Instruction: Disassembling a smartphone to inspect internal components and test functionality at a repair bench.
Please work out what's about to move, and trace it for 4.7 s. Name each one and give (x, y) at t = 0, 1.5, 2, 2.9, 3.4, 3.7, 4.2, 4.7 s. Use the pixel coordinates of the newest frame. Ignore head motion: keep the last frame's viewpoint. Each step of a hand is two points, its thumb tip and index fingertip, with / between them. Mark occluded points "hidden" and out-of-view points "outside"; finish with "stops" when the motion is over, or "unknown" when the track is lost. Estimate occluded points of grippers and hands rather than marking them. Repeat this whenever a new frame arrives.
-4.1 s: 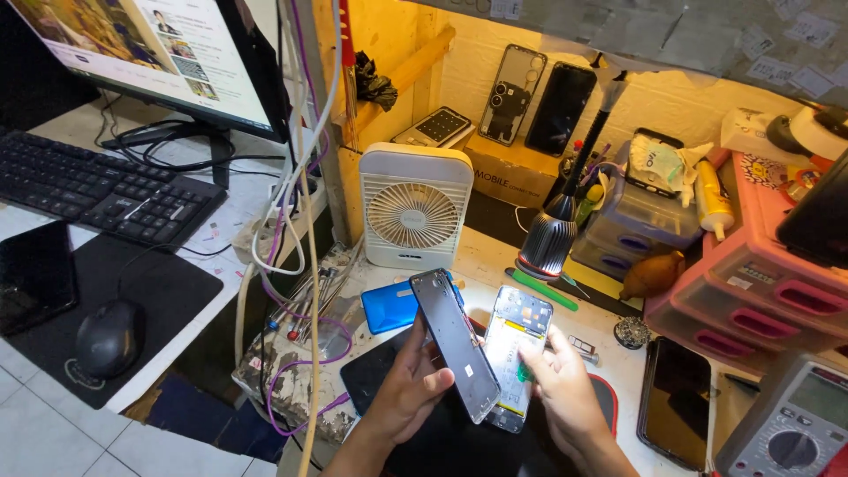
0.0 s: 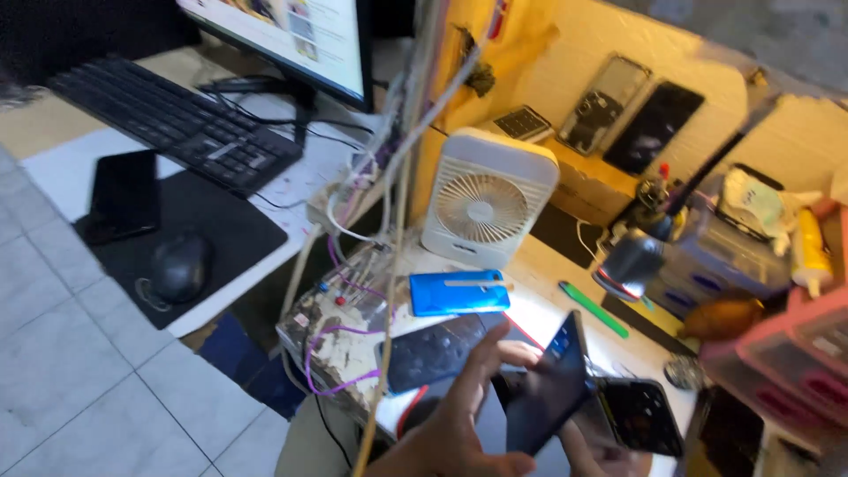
opened smartphone body with exposed battery: (625, 415) (577, 388) (569, 390) (544, 331) (541, 364) (542, 369) (542, 372) (554, 387)
purple-blue phone back cover: (549, 387) (535, 369) (530, 371) (569, 366) (570, 374) (570, 378) (567, 382) (574, 393)
left hand: (514, 462)/(503, 326) (524, 403)/(502, 312) (517, 393)/(509, 318) (581, 419)/(542, 340) (554, 438)/(557, 400) (551, 444)/(560, 398) (524, 399)/(534, 354) (533, 409)/(551, 367)
right hand: (556, 417)/(594, 405) (577, 403)/(594, 381) (573, 400)/(587, 380) (581, 381)/(565, 363) (585, 384)/(563, 359) (581, 387)/(560, 366) (580, 389)/(554, 369) (580, 395)/(557, 375)

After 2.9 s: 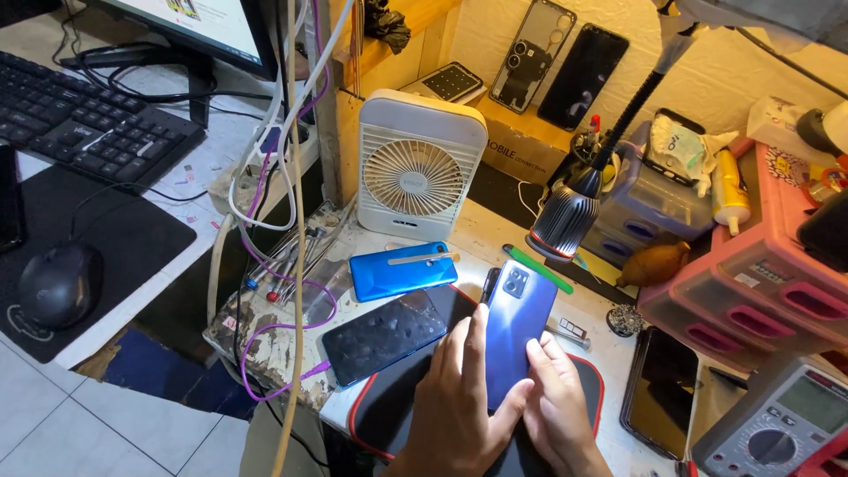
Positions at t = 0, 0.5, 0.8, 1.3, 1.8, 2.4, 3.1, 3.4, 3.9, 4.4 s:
opened smartphone body with exposed battery: (490, 298) (491, 332) (493, 336) (491, 341) (503, 354) (455, 382) (465, 377) (463, 377) (459, 378) (475, 373)
purple-blue phone back cover: (515, 331) (517, 339) (517, 343) (517, 345) (525, 355) (486, 382) (494, 374) (495, 369) (487, 372) (504, 369)
left hand: (528, 384)/(485, 310) (501, 409)/(502, 370) (500, 415)/(506, 368) (470, 373)/(479, 325) (480, 382)/(497, 336) (466, 409)/(455, 306) (481, 385)/(486, 316) (494, 374)/(465, 295) (472, 358)/(467, 299) (487, 388)/(508, 347)
right hand: (529, 344)/(513, 328) (533, 346)/(512, 324) (530, 349)/(509, 330) (530, 351)/(504, 334) (529, 357)/(507, 340) (495, 381)/(466, 363) (509, 360)/(481, 349) (497, 360)/(475, 358) (502, 355)/(478, 343) (519, 354)/(487, 348)

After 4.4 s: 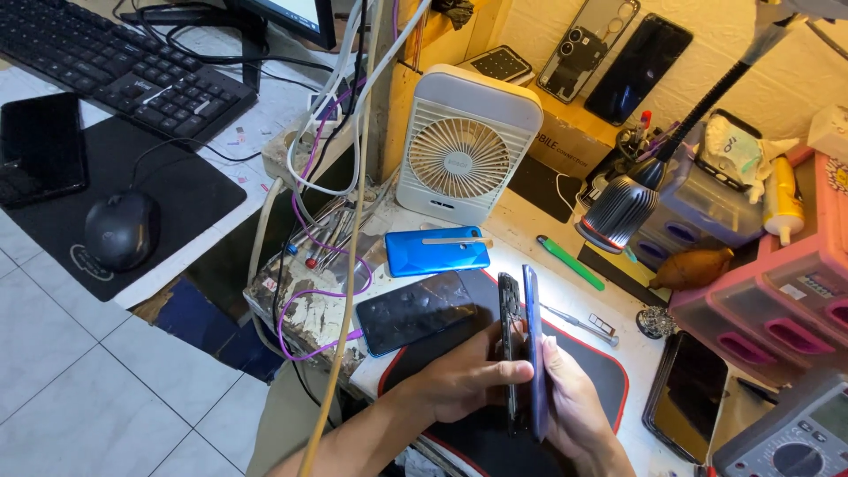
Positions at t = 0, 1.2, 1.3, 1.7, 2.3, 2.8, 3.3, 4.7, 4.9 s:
left hand: (526, 365)/(542, 330) (531, 355)/(544, 327) (529, 346)/(541, 328) (534, 350)/(540, 331) (532, 360)/(535, 344) (539, 359)/(535, 336) (541, 365)/(540, 347) stops
right hand: (550, 339)/(516, 331) (540, 339)/(536, 349) (547, 342)/(544, 335) (554, 355)/(539, 332) (573, 389)/(520, 344) (570, 365)/(523, 315) (575, 367)/(529, 319) (577, 372)/(537, 321) (573, 379)/(528, 333)

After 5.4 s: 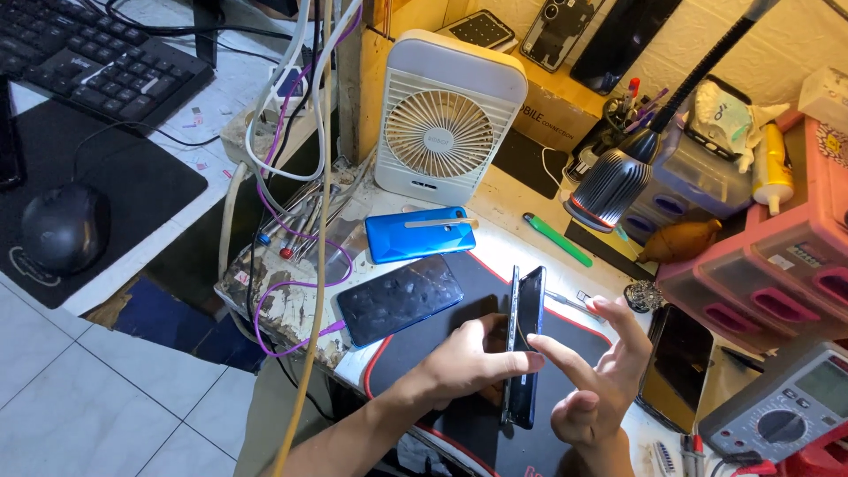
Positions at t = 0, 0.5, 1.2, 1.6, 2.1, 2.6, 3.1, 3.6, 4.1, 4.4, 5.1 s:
opened smartphone body with exposed battery: (511, 343) (511, 345) (512, 345) (509, 348) (504, 347) (514, 354) (503, 364) (465, 339) (483, 349) (492, 345) (507, 316)
purple-blue phone back cover: (530, 346) (530, 347) (532, 346) (527, 348) (522, 347) (529, 361) (518, 368) (485, 341) (498, 348) (507, 345) (529, 322)
metal tweezers: (440, 223) (440, 223) (440, 223) (440, 223) (440, 223) (440, 223) (440, 223) (431, 226) (579, 288) (557, 305) (572, 342)
left hand: (537, 354)/(534, 331) (539, 359)/(528, 336) (541, 361)/(528, 335) (541, 361)/(528, 330) (533, 364)/(532, 324) (536, 386)/(535, 335) (527, 400)/(527, 339) (494, 359)/(506, 315) (509, 367)/(505, 330) (520, 367)/(507, 315) (539, 347)/(518, 301)
right hand: (592, 397)/(534, 337) (558, 392)/(523, 341) (568, 398)/(536, 353) (577, 342)/(587, 345) (570, 323)/(555, 321) (537, 360)/(550, 281) (557, 315)/(531, 283) (445, 250)/(447, 216) (598, 263)/(625, 237) (561, 306)/(575, 277) (555, 359)/(552, 316)

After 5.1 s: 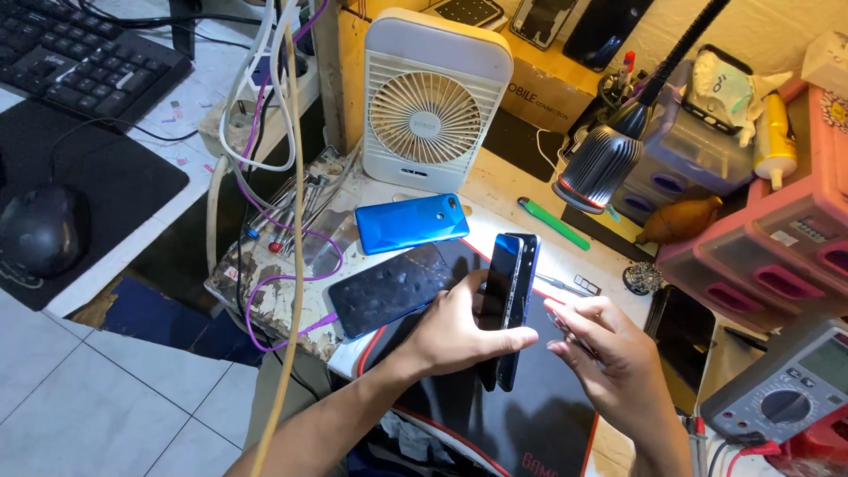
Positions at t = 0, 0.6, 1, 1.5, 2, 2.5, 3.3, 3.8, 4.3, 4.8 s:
metal tweezers: (567, 329) (547, 332) (545, 329) (544, 324) stops
left hand: (532, 335)/(512, 288) (531, 341)/(513, 309) (531, 342)/(514, 306) (529, 342)/(514, 307) (527, 339)/(511, 303) (528, 338)/(510, 302) stops
right hand: (551, 346)/(547, 303) (546, 340)/(536, 319) (542, 343)/(530, 318) (544, 340)/(529, 317) (543, 337)/(532, 310) (541, 335)/(530, 307) (537, 332)/(530, 303) stops

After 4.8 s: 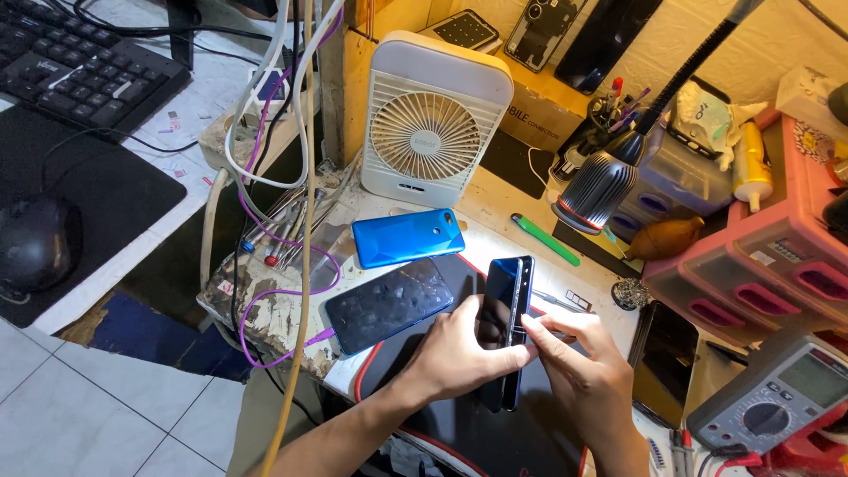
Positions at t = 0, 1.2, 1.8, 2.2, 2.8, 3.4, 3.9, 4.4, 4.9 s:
opened smartphone body with exposed battery: (500, 327) (522, 317) (519, 313) (501, 308) (504, 311) (510, 331) (505, 325) (498, 321) (496, 320)
purple-blue phone back cover: (521, 331) (557, 288) (553, 290) (529, 315) (534, 311) (529, 332) (526, 325) (525, 320) (515, 322)
metal tweezers: (547, 334) hidden (580, 317) (615, 307) (562, 326) (572, 331) stops
left hand: (532, 350)/(502, 319) (549, 359)/(501, 285) (543, 359)/(504, 300) (531, 350)/(493, 282) (532, 354)/(491, 298) (534, 366)/(528, 312) (538, 363)/(516, 299) (533, 356)/(507, 298) (537, 359)/(505, 294)
right hand: (535, 343)/(526, 322) (550, 341)/(543, 314) (577, 330)/(560, 308) (610, 320)/(611, 295) (556, 330)/(547, 314) (506, 397)/(501, 303) (502, 392)/(505, 300) (509, 383)/(496, 321) (500, 387)/(485, 313)

